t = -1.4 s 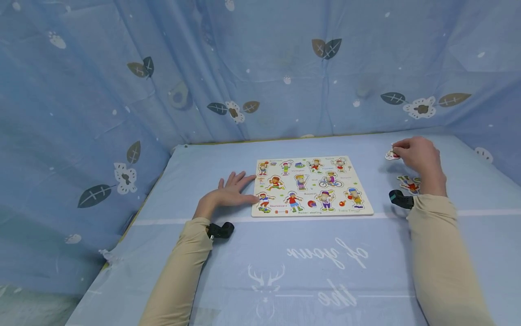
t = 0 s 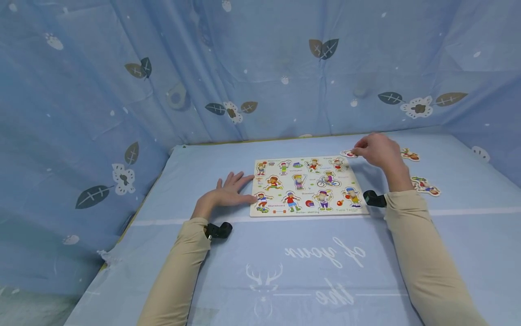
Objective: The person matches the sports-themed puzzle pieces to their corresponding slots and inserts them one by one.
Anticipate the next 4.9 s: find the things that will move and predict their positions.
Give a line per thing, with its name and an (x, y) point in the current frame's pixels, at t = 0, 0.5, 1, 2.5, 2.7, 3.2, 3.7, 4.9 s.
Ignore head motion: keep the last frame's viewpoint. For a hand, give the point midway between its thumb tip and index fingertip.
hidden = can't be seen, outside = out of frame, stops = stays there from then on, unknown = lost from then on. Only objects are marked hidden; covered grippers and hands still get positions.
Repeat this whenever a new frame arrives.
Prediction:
small puzzle piece of child in green top: (350, 154) (339, 152) (331, 152) (281, 169) (281, 169) hidden hidden (284, 168)
right hand: (353, 150) (339, 155) (329, 154) (281, 166) (281, 166) (282, 167) (281, 168) (336, 160)

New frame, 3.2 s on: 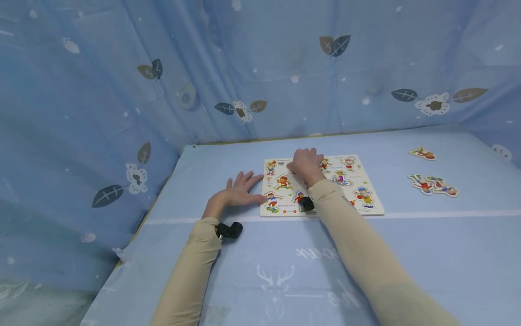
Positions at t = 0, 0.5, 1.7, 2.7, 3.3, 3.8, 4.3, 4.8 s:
roller skater puzzle piece, red top and blue trousers: (422, 184) (422, 184) (422, 184) (422, 184) (423, 185) (424, 185) (409, 181) (404, 178)
right hand: (291, 167) (290, 168) (347, 160) (418, 177) (422, 183) (420, 183) (410, 181) (402, 179)

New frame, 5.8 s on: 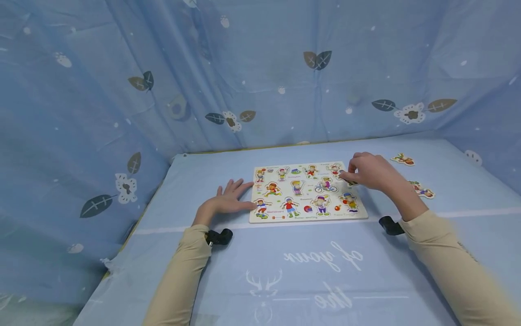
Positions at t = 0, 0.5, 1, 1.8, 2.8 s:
roller skater puzzle piece, red top and blue trousers: (347, 178) (311, 185) (290, 206) stops
right hand: (344, 179) (309, 187) (288, 201) (288, 207) (296, 189)

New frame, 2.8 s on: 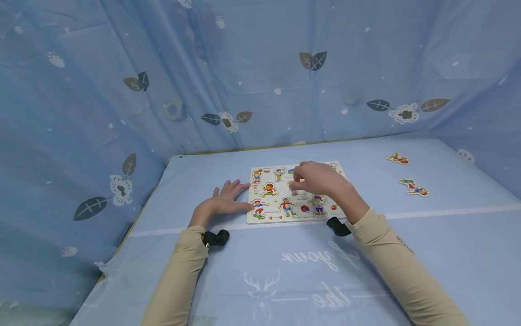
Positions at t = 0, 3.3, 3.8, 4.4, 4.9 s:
skateboarder puzzle piece with green board: (415, 188) (410, 179) (388, 168) (344, 164) (294, 179)
right hand: (292, 189) (408, 176) (384, 171) (338, 164) (292, 179)

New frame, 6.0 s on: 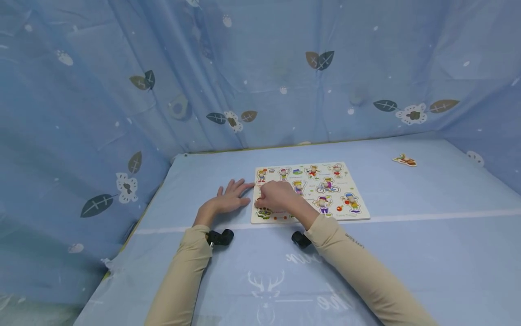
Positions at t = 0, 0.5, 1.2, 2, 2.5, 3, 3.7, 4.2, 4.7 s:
right hand: (260, 205) (257, 206) (257, 207) (269, 189) (296, 173) (318, 160) (378, 134) (389, 138) (397, 151)

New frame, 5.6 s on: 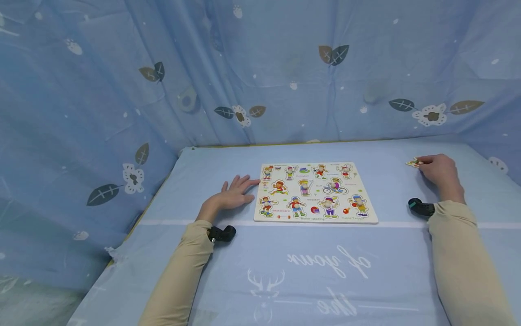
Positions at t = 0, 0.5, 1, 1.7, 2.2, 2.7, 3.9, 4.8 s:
runner puzzle piece in orange outfit: (416, 163) (415, 166) (415, 165) (409, 157) (388, 156) (377, 157) (347, 159) (277, 184)
right hand: (422, 165) (421, 166) (421, 163) (412, 156) (390, 157) (377, 159) (353, 161) (286, 176)

